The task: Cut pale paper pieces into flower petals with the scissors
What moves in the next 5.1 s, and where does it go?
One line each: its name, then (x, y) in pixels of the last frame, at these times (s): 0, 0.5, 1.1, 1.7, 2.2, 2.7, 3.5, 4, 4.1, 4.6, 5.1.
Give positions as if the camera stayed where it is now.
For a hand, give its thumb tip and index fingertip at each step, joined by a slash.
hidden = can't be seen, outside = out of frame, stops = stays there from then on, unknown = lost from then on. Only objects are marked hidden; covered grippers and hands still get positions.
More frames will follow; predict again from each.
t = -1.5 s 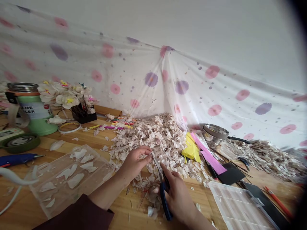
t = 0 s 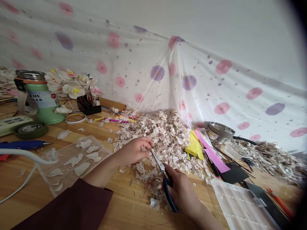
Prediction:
blue-handled scissors: (164, 175) (165, 174) (171, 170) (172, 171) (171, 176) (169, 174) stops
pale paper petal piece: (151, 148) (149, 147) (156, 164) (162, 170) (158, 153) (156, 148) stops
left hand: (152, 153)/(151, 156) (152, 151)/(150, 154) (157, 166)/(155, 168) (160, 174)/(159, 177) (160, 151)/(158, 154) (157, 147)/(155, 150) (158, 149)/(157, 151) (158, 149)/(157, 151) (158, 149)/(157, 151) (157, 148)/(156, 150) (157, 151)/(157, 155)
right hand: (161, 181)/(159, 167) (162, 179)/(159, 170) (163, 172)/(164, 170) (161, 177)/(169, 172) (162, 185)/(165, 178) (161, 184)/(163, 161) (159, 181)/(160, 162) (159, 182)/(158, 163) (159, 182)/(157, 166) (161, 180)/(160, 175) (161, 184)/(168, 184)

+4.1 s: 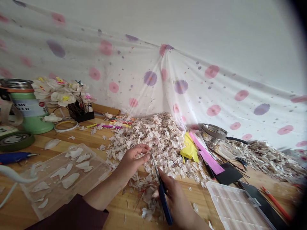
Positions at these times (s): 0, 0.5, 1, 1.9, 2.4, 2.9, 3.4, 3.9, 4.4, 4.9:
blue-handled scissors: (160, 181) (162, 180) (162, 181) (160, 182) (159, 180) (160, 180) (173, 178) (174, 176) (173, 178) (177, 175)
pale paper petal piece: (150, 153) (150, 152) (150, 154) (148, 155) (148, 153) (149, 154) (152, 164) (160, 175) (161, 173) (159, 172)
left hand: (151, 154)/(150, 157) (150, 153)/(149, 156) (150, 156)/(150, 161) (148, 156)/(148, 160) (148, 155)/(148, 159) (150, 155)/(148, 160) (152, 162)/(155, 165) (152, 169)/(160, 178) (159, 172)/(157, 175) (158, 173)/(158, 178)
right hand: (152, 189)/(151, 171) (154, 187)/(153, 181) (155, 191)/(162, 190) (155, 189)/(154, 180) (154, 187)/(154, 183) (154, 188)/(157, 187) (167, 179)/(165, 178) (160, 178)/(171, 173) (159, 180)/(168, 176) (162, 178)/(171, 171)

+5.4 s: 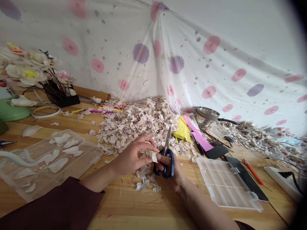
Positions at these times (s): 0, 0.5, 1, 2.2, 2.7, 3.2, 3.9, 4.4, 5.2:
blue-handled scissors: (166, 153) (166, 151) (158, 161) (156, 161) (156, 160) (160, 156) (156, 163) (155, 161) (155, 160)
pale paper petal piece: (154, 157) (150, 145) (144, 140) (141, 141) (139, 139) (141, 139) (140, 138) stops
left hand: (152, 157)/(158, 153) (150, 148)/(151, 149) (143, 142)/(142, 144) (140, 144)/(142, 147) (140, 141)/(141, 144) (142, 141)/(142, 145) (142, 138)/(142, 142) (140, 138)/(141, 139) (140, 138)/(140, 140)
right hand: (157, 155)/(160, 153) (160, 150)/(160, 152) (152, 170)/(150, 150) (151, 168)/(150, 149) (151, 166)/(151, 149) (153, 163)/(155, 160) (148, 172)/(149, 156) (151, 168)/(149, 154) (150, 166)/(149, 154)

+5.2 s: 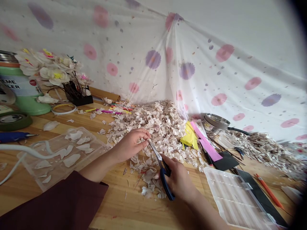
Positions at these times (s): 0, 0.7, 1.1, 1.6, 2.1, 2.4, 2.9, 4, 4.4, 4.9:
blue-handled scissors: (162, 165) (161, 165) (168, 160) (173, 160) (165, 167) (164, 167) (163, 167) (172, 162) (175, 161) (178, 161)
pale paper petal piece: (148, 140) (149, 139) (153, 148) (159, 158) (150, 146) (149, 145) (148, 146) (160, 157) (163, 159) (164, 160)
left hand: (148, 141)/(149, 143) (150, 140)/(150, 142) (155, 147)/(154, 149) (160, 156)/(158, 160) (151, 147)/(152, 150) (149, 147)/(149, 150) (148, 147)/(148, 150) (160, 153)/(162, 156) (164, 159)/(165, 163) (156, 155)/(163, 161)
right hand: (157, 171)/(156, 158) (158, 171)/(156, 167) (159, 163)/(161, 159) (162, 163)/(166, 159) (160, 178)/(162, 170) (160, 177)/(159, 166) (158, 174)/(158, 164) (160, 166)/(166, 159) (162, 163)/(170, 156) (166, 160)/(171, 157)

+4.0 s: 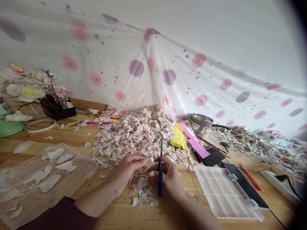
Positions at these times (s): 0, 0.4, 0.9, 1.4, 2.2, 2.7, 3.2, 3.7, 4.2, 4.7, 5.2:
pale paper petal piece: (149, 164) (153, 165) (153, 165) (151, 165) (152, 165) (153, 165) (145, 155) (25, 151) (16, 156) hidden hidden
left hand: (148, 160)/(151, 162) (153, 165)/(155, 168) (144, 162)/(152, 166) (146, 159)/(151, 159) (151, 164)/(150, 170) (150, 167)/(149, 170) (141, 154)/(141, 158) (24, 156)/(32, 159) (5, 162)/(25, 154) (138, 136)/(141, 138) (146, 130)/(147, 133)
right hand: (149, 172)/(155, 165) (151, 169)/(159, 161) (154, 166)/(161, 162) (151, 172)/(160, 160) (150, 172)/(160, 161) (152, 169)/(162, 159) (152, 170)/(158, 164) (153, 167)/(158, 159) (152, 168)/(159, 158) (154, 164)/(156, 160) (156, 164)/(158, 160)

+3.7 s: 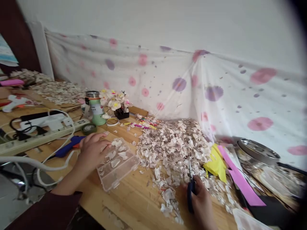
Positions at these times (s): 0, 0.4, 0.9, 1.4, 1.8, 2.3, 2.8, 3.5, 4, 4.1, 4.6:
blue-handled scissors: (191, 183) (190, 182) (191, 182) (192, 182) (203, 183) (204, 182) (205, 182) (205, 183) (209, 186) (201, 188) (200, 185)
crumpled pale paper scrap: hidden hidden hidden hidden (189, 173) (189, 181) (191, 182) (190, 182) (189, 177) (188, 179) (190, 182)
left hand: (109, 143)/(111, 145) (101, 143)/(108, 140) (171, 148)/(173, 151) (179, 145)/(180, 148) (189, 171)/(187, 175) (185, 181)/(185, 183) (189, 184)/(188, 185) (186, 184)/(187, 186) (186, 175)/(184, 180) (186, 175)/(184, 180) (188, 178)/(186, 183)
right hand: (182, 184)/(187, 177) (181, 185)/(188, 177) (183, 182)/(186, 178) (185, 183)/(188, 179) (192, 181)/(198, 176) (194, 180)/(200, 178) (196, 178)/(200, 179) (194, 180)/(201, 179) (193, 182)/(204, 180) (191, 185)/(199, 182) (190, 184)/(197, 181)

